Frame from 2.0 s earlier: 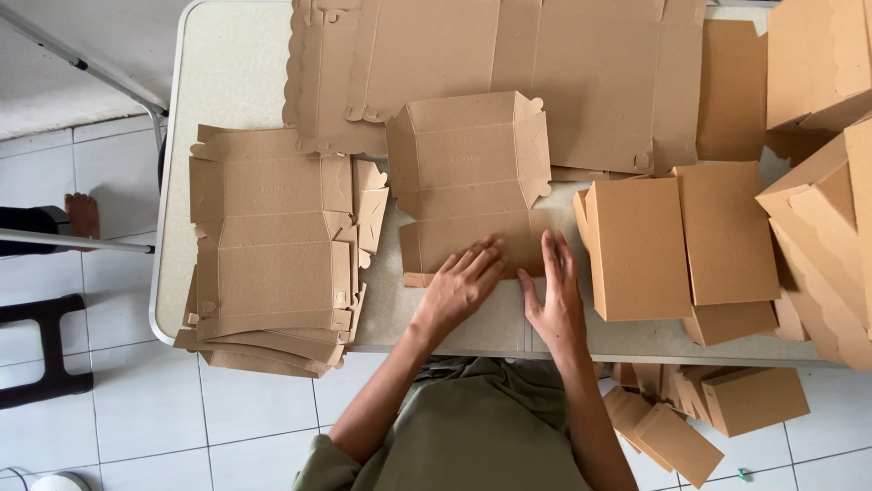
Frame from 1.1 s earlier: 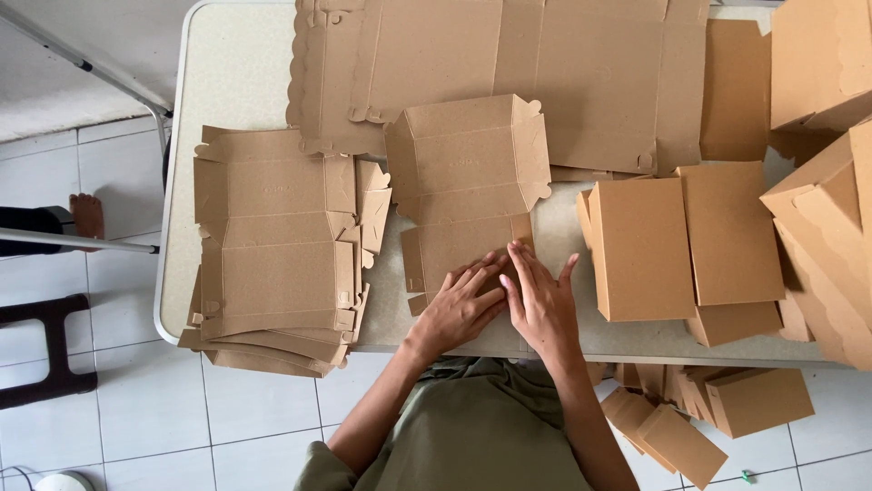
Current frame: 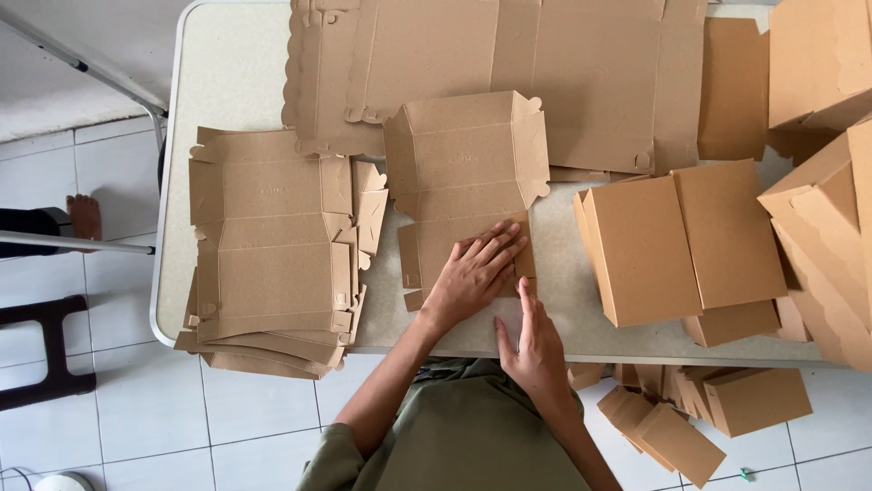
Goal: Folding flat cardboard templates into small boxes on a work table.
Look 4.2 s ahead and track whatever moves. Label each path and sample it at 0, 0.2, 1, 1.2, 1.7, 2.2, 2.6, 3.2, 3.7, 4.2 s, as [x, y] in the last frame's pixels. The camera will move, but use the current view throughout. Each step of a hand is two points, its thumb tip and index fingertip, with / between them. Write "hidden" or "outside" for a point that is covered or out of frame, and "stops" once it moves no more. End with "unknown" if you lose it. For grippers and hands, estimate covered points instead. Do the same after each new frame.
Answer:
brown cardboard box template: [466, 195] [466, 195] [480, 194] [488, 191] [485, 183] [488, 183] [491, 181] stops
left hand: [513, 268]/[525, 244] [510, 269]/[525, 245] [453, 287]/[418, 238] [464, 281]/[450, 243] [429, 267]/[442, 239] [446, 264]/[442, 233] [435, 270]/[412, 240] [455, 294]/[443, 262] [449, 279]/[416, 243] [405, 254]/[400, 229]
right hand: [497, 321]/[523, 278] [511, 304]/[513, 267] [516, 290]/[544, 248] [513, 289]/[521, 255] [538, 278]/[527, 244] [544, 281]/[525, 231] [542, 277]/[543, 236] [506, 291]/[523, 250] [507, 289]/[541, 242] [535, 277]/[561, 248]

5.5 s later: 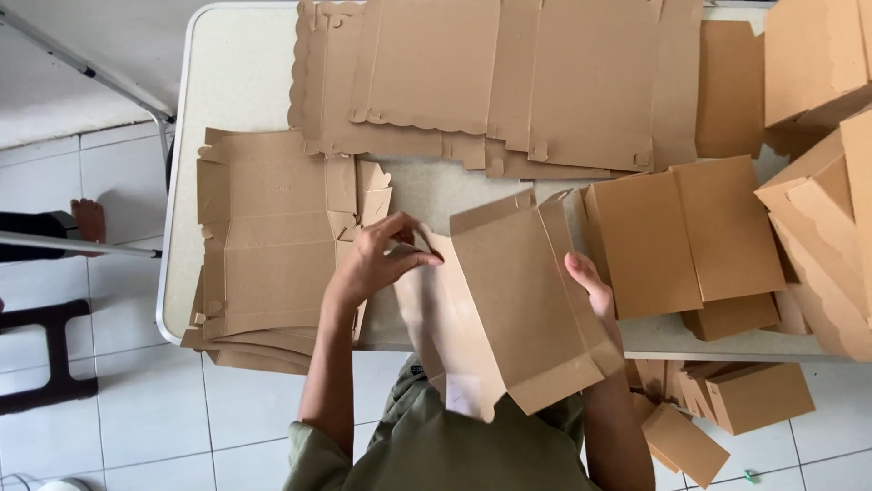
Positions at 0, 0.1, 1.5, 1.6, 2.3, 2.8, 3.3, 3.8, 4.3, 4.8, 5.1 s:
brown cardboard box template: [493, 303] [493, 294] [480, 230] [478, 229] [482, 231] [485, 228] [488, 226] [484, 230] [471, 214] [481, 187] [485, 184]
left hand: [440, 265]/[422, 238] [434, 254]/[413, 241] [455, 260]/[437, 230] [453, 258]/[436, 229] [390, 266]/[380, 224] [494, 269]/[465, 221] [500, 263]/[475, 219] [426, 301]/[408, 303] [441, 300]/[409, 278] [457, 289]/[450, 275] [455, 294]/[450, 270]
right hand: [578, 275]/[562, 283] [591, 261]/[556, 265] [502, 261]/[521, 231] [509, 254]/[520, 228] [519, 257]/[526, 224] [517, 260]/[523, 223] [516, 258]/[524, 220] [542, 300]/[555, 264] [538, 299]/[563, 277] [515, 293]/[517, 277] [513, 292]/[516, 277]

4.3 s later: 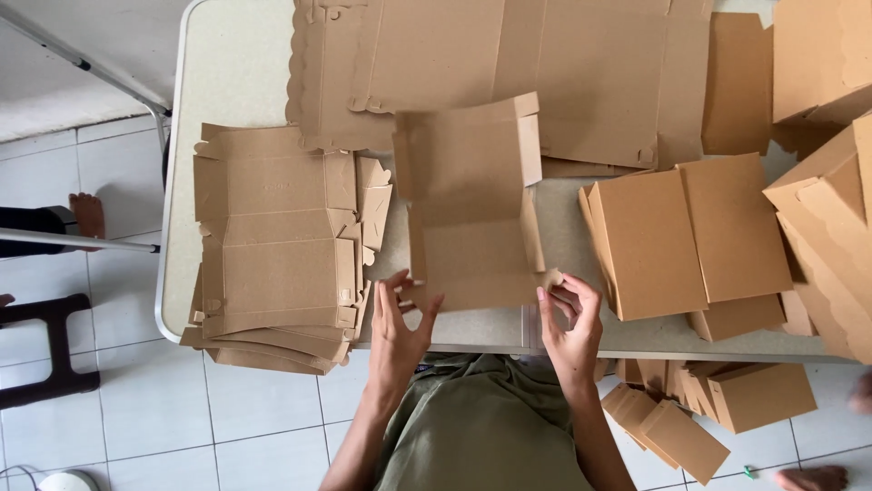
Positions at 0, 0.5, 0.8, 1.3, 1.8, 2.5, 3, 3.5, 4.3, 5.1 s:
brown cardboard box template: [471, 207] [481, 180] [485, 177] [482, 177] [488, 174] [487, 173] [486, 174] [468, 204] [497, 221] [527, 246]
left hand: [441, 294]/[408, 272] [456, 283]/[449, 269] [454, 288]/[450, 265] [466, 300]/[474, 269] [457, 265]/[448, 263] [479, 262]/[488, 231] [462, 270]/[454, 233] [482, 298]/[479, 301] [535, 374]/[545, 335] [431, 224]/[413, 199]
right hand: [539, 294]/[565, 272] [515, 288]/[518, 272] [513, 287]/[517, 272] [515, 290]/[505, 265] [510, 271]/[527, 257] [505, 252]/[487, 215] [520, 251]/[532, 212] [526, 280]/[562, 232] [549, 290]/[573, 271] [671, 264]/[646, 303]

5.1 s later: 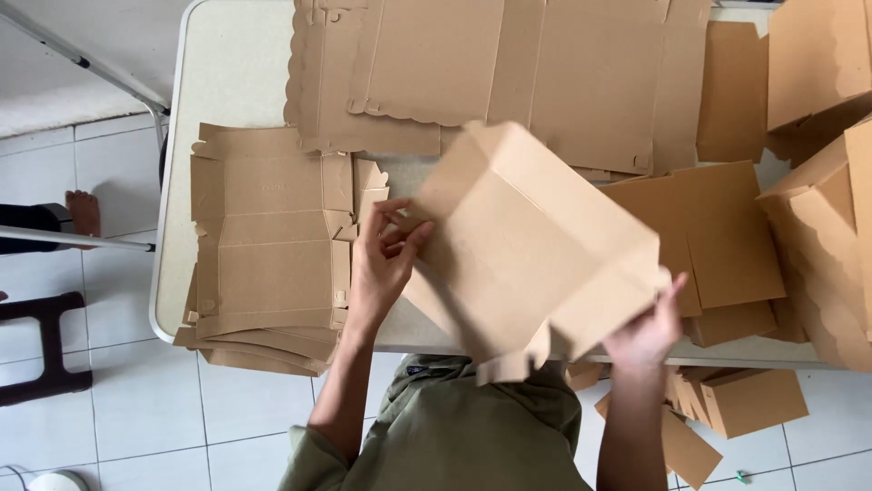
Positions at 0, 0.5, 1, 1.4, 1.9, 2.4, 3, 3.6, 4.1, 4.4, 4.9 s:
brown cardboard box template: [525, 252] [488, 285] [490, 280] [489, 282] [489, 277] [493, 283] [484, 263] [486, 275] [511, 222] [502, 198] [488, 210]
left hand: [429, 230]/[412, 206] [465, 273]/[444, 228] [484, 266]/[467, 239] [441, 261]/[432, 218] [486, 269]/[467, 228] [468, 275]/[443, 230] [415, 297]/[415, 284] [442, 316]/[429, 306] [436, 297]/[433, 254] [444, 246]/[430, 218] [432, 308]/[426, 288]
right hand: [668, 272]/[643, 309] [527, 269]/[545, 226] [503, 267]/[515, 228] [526, 267]/[550, 218] [485, 266]/[510, 220] [533, 272]/[526, 232] [548, 301]/[552, 267] [522, 308]/[564, 262] [538, 291]/[556, 258] [530, 246]/[557, 210] [533, 314]/[555, 285]

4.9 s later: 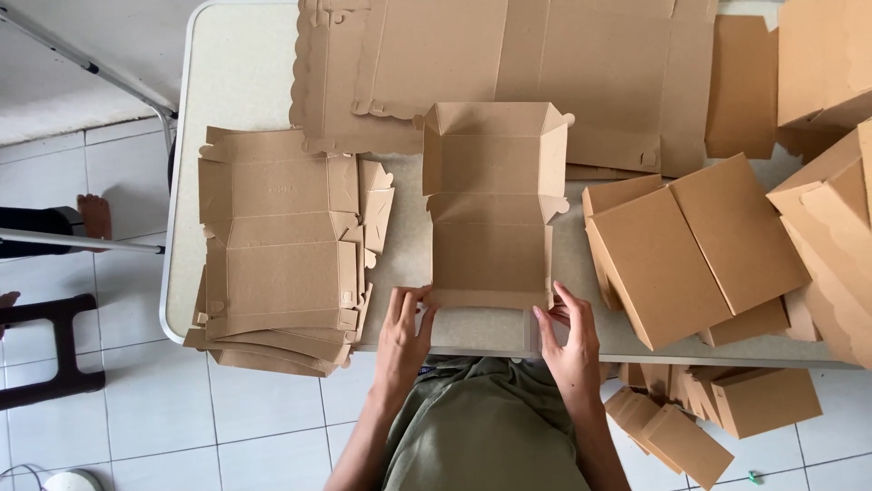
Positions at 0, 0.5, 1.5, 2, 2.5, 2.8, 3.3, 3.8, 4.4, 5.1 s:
brown cardboard box template: [492, 206] [491, 196] [491, 188] [492, 175] [494, 188] [478, 195] [471, 209] [495, 206] [532, 228] [548, 243]
left hand: [435, 305]/[430, 285] [446, 303]/[444, 291] [449, 274]/[435, 278] [464, 254]/[448, 249] [448, 265]/[453, 257] [444, 281]/[439, 281] [478, 302]/[462, 307] [521, 305]/[516, 302] [538, 274]/[531, 277] [451, 248]/[443, 230]
right hand: [537, 311]/[560, 282] [522, 313]/[530, 286] [536, 277]/[542, 266] [509, 251]/[511, 237] [523, 275]/[529, 260] [542, 277]/[525, 251] [524, 291]/[540, 297] [496, 353]/[546, 257] [548, 291]/[593, 251] [602, 285]/[612, 283]

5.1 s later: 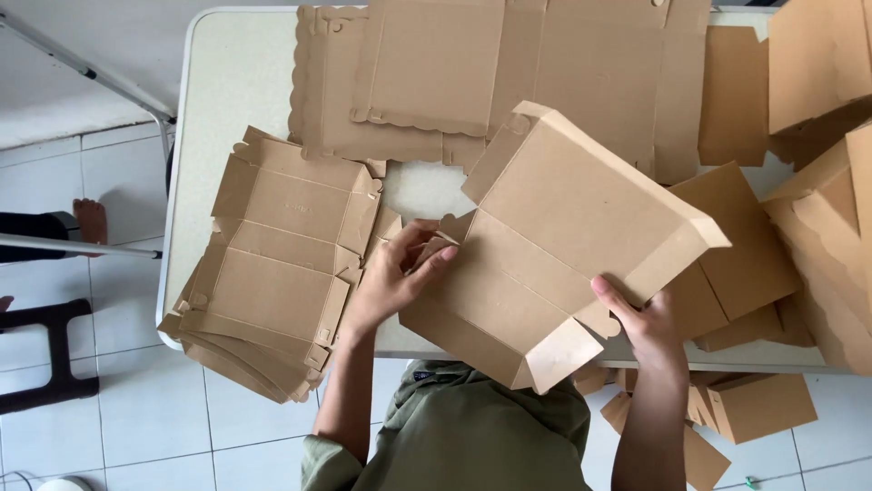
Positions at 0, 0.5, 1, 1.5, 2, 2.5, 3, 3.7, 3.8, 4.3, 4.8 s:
brown cardboard box template: [545, 252] [487, 233] [489, 270] [477, 278] [473, 294] [473, 307] [470, 299] [464, 262] [471, 264] [488, 276] [498, 276]
left hand: [449, 257]/[442, 239] [404, 258]/[400, 224] [424, 275]/[420, 248] [414, 258]/[424, 233] [401, 249]/[422, 250] [396, 262]/[417, 264] [396, 265]/[414, 262] [378, 262]/[404, 246] [382, 267]/[410, 245] [402, 294]/[445, 273] [448, 287]/[450, 262]
right hand: [598, 294]/[608, 292] [580, 288]/[589, 228] [553, 265]/[564, 256] [528, 278]/[540, 233] [542, 272]/[525, 253] [532, 281]/[524, 259] [547, 290]/[525, 245] [543, 280]/[527, 258] [508, 297]/[502, 263] [473, 305]/[480, 251] [470, 304]/[476, 253]

